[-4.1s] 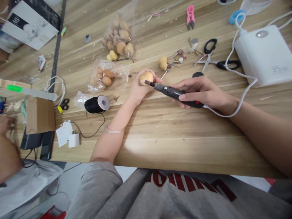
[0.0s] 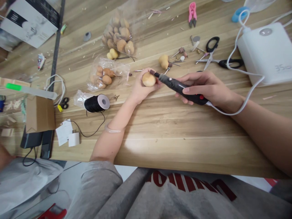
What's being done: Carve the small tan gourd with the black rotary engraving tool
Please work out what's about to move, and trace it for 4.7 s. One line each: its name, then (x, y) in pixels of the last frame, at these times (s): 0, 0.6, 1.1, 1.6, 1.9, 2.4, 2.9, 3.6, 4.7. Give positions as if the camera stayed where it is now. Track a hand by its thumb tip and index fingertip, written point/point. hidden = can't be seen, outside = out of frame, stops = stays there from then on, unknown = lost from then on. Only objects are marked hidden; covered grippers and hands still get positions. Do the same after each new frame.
black rotary engraving tool: (180, 88) (180, 89) (179, 92) (180, 91) (181, 89) (181, 90) (178, 94) (179, 92) (179, 91)
right hand: (181, 94)/(173, 86) (181, 94)/(173, 86) (181, 97)/(173, 90) (181, 95)/(173, 89) (182, 94)/(174, 88) (182, 94)/(174, 89) (182, 98)/(173, 93) (182, 96)/(173, 90) (181, 96)/(174, 89)

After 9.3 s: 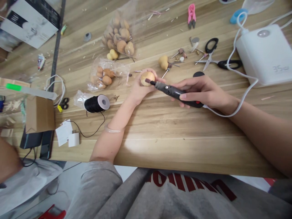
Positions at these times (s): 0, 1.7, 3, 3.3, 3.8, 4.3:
black rotary engraving tool: (176, 93) (178, 91) (176, 93) (178, 92) (179, 88) (178, 92)

